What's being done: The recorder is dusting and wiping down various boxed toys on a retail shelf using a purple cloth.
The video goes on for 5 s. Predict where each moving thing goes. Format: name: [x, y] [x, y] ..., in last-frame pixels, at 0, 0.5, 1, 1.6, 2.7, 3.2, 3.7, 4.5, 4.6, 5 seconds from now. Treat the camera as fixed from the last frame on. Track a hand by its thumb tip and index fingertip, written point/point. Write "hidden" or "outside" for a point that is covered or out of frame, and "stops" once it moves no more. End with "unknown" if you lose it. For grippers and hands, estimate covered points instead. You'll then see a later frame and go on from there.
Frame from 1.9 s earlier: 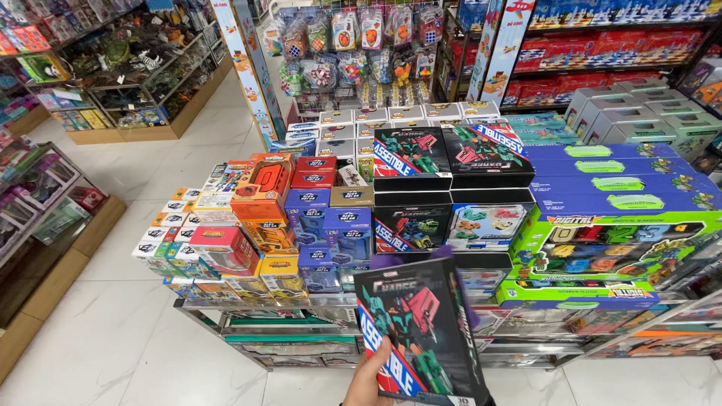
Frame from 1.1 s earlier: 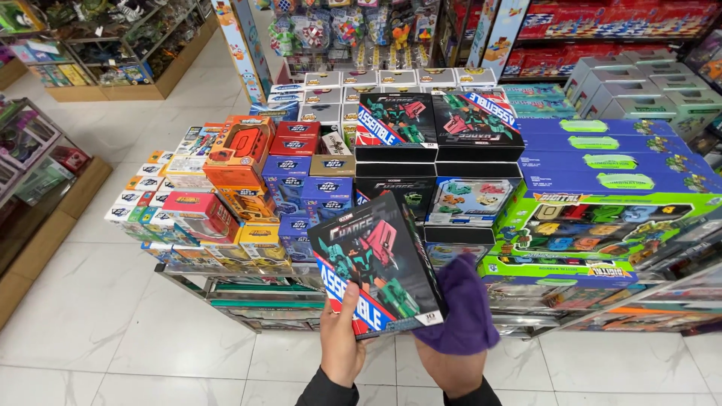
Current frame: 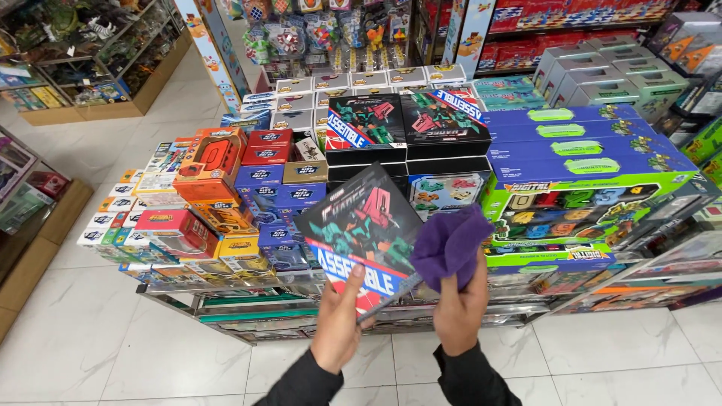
purple cloth: [449, 246] [484, 286] [461, 300] [414, 308] [381, 311] [387, 268] [343, 287] [316, 285] [315, 274] [370, 274]
black Assemble robot box: [363, 239] [383, 101] [383, 106] [385, 111] stops
blue number 9 toy box: [298, 205] [298, 205] [298, 205] [298, 205] [334, 293] [369, 324] [340, 315] [308, 327] [310, 320] [316, 341]
left hand: [355, 266]/[358, 263] [360, 98]/[356, 112] [367, 108]/[337, 112] [322, 227]/[270, 214] [320, 308]/[304, 283] [345, 314]/[335, 294] [331, 311]/[326, 288] [328, 326]/[285, 296] [332, 336]/[277, 297] [303, 346]/[298, 317]
right hand: [446, 272]/[471, 241] [490, 305]/[498, 281] [470, 317]/[475, 295] [430, 318]/[434, 297] [379, 322]/[391, 287] [389, 289]/[399, 253] [353, 320]/[333, 272] [326, 318]/[304, 288] [332, 291]/[317, 263] [380, 290]/[369, 275]

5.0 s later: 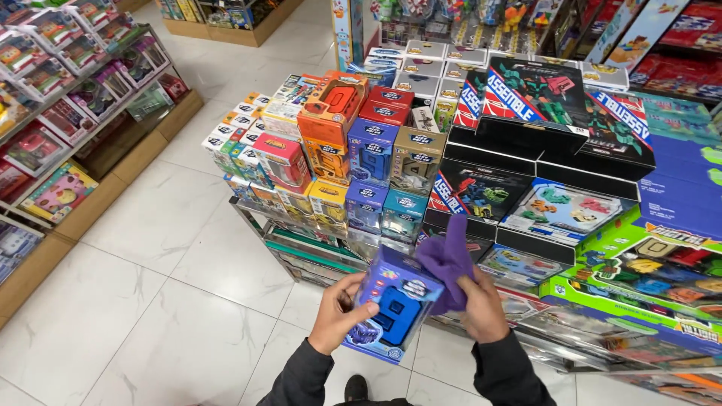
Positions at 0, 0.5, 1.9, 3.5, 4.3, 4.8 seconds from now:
purple cloth: [448, 262] [457, 296] [485, 346] [428, 307] [401, 249] [417, 240]
blue number 9 toy box: [391, 304] [389, 262] [408, 183] [418, 174] stops
orange number 0 toy box: [334, 105] [334, 105] [334, 105] [334, 96] [374, 264] [381, 276]
left hand: [374, 304]/[373, 276] [370, 276]/[388, 262] [395, 197]/[385, 175] [345, 114]/[297, 104] [397, 307]/[342, 282] [403, 320]/[339, 294]
right hand: [454, 280]/[445, 262] [439, 308]/[444, 290] [488, 360]/[492, 343] [452, 344]/[439, 318] [412, 253]/[419, 227] [424, 250]/[416, 231]

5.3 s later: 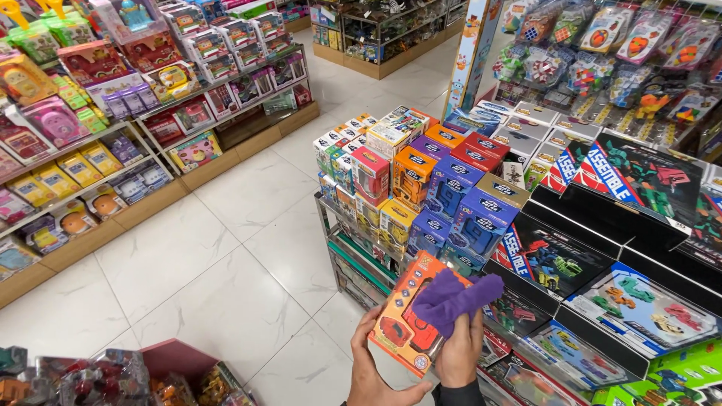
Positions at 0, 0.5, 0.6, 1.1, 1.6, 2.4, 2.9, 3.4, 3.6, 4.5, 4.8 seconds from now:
purple cloth: [453, 300] [381, 302] [378, 289] [385, 233] [410, 239] [442, 309] [466, 338] [459, 330] [447, 334] [423, 321] [365, 224]
orange number 0 toy box: [420, 312] [369, 283] [364, 280] [339, 267] [352, 251] [415, 127] [424, 129] [416, 128] stops
white and yellow number 6 toy box: [396, 130] [396, 130] [396, 130] [396, 130] [396, 130] [396, 130] [396, 130] [396, 130] [396, 130] [352, 94] [350, 173]
left hand: [423, 372]/[363, 314] [359, 319]/[345, 293] [356, 315]/[342, 287] [337, 288]/[337, 253] [338, 279]/[345, 245] [397, 141]/[403, 143] [402, 128]/[411, 133] [384, 144]/[375, 134] [382, 160]/[372, 112] [333, 113]/[349, 112] [315, 198]/[347, 196]
right hand: [463, 303]/[457, 285] [377, 312]/[398, 280] [375, 298]/[391, 265] [357, 246]/[366, 222] [416, 252]/[422, 239] [464, 316]/[464, 297] [494, 352]/[490, 330] [494, 328]/[477, 307] [483, 325]/[465, 305] [450, 315]/[450, 298] [370, 236]/[384, 212]

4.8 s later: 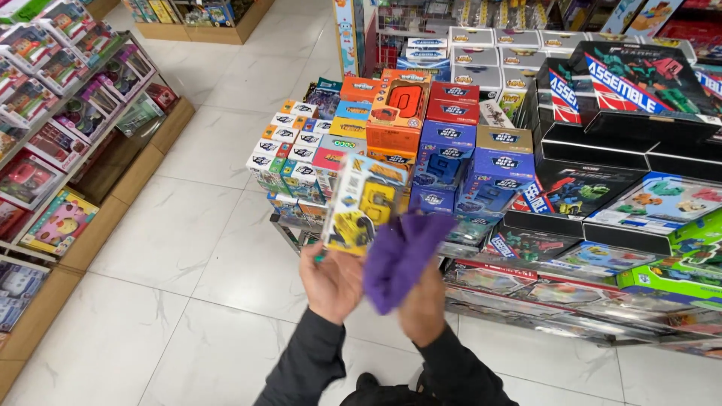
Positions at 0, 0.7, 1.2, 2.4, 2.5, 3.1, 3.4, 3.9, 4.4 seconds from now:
purple cloth: [403, 257] [382, 285] [385, 290] [438, 304] [427, 303] [393, 310] [404, 305] [467, 333] [453, 327]
white and yellow number 6 toy box: [364, 206] [371, 338] [377, 326] [383, 299] [392, 296] [354, 263] [319, 163] [360, 111] [359, 116]
left hand: [321, 246]/[352, 227] [350, 316]/[371, 304] [380, 330]/[372, 306] [355, 306]/[396, 293] [353, 304]/[392, 290] [328, 279]/[346, 272] [296, 175]/[299, 169] [339, 104]/[335, 110] [334, 120]/[327, 123]
right hand: [418, 270]/[416, 234] [375, 285]/[374, 253] [388, 279]/[383, 269] [422, 294]/[418, 270] [425, 297]/[421, 282] [400, 290]/[394, 269] [429, 288]/[411, 269] [500, 317]/[474, 294] [484, 310]/[457, 289]

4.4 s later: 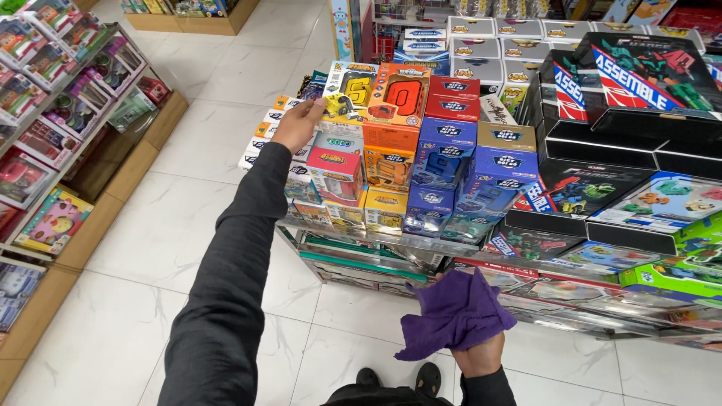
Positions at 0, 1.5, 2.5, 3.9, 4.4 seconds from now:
purple cloth: [456, 314] [407, 295] [409, 288] [419, 288] [410, 260]
red and white number toy box: [335, 174] [384, 266] [374, 274] [374, 270] [383, 308]
left hand: [321, 103]/[314, 105] [360, 245]/[367, 243] [359, 254]/[370, 250] [324, 266]/[349, 248] [359, 270]/[367, 262]
right hand: [487, 295]/[458, 275] [400, 293]/[411, 253] [377, 302]/[382, 262] [402, 297]/[419, 271] [409, 267]/[398, 264]

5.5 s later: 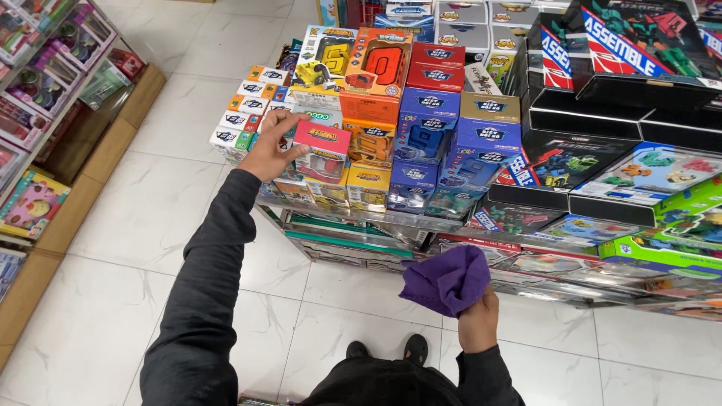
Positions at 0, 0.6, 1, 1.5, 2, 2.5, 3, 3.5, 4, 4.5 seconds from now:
purple cloth: [449, 280] [450, 286] [473, 295] [514, 292] [530, 286] [437, 263] [407, 258] [421, 276] [432, 329] [465, 308]
blue number 9 toy box: [483, 152] [483, 152] [483, 152] [492, 172] [465, 207] [421, 316] [399, 307] [394, 284] [414, 248] [459, 230]
left hand: [311, 152]/[310, 120] [329, 154]/[310, 118] [469, 176]/[463, 127] [472, 182]/[466, 139] [454, 215]/[429, 169] [394, 249]/[396, 236] [378, 257]/[378, 248] [362, 236]/[384, 242] [361, 227]/[381, 220] [424, 217]/[411, 188]
right hand: [472, 280]/[462, 269] [479, 279]/[470, 261] [517, 295]/[491, 275] [595, 313]/[536, 267] [577, 289]/[543, 264] [419, 263]/[427, 223] [397, 256]/[403, 225] [429, 251]/[406, 238] [456, 269]/[431, 248] [490, 270]/[467, 263]

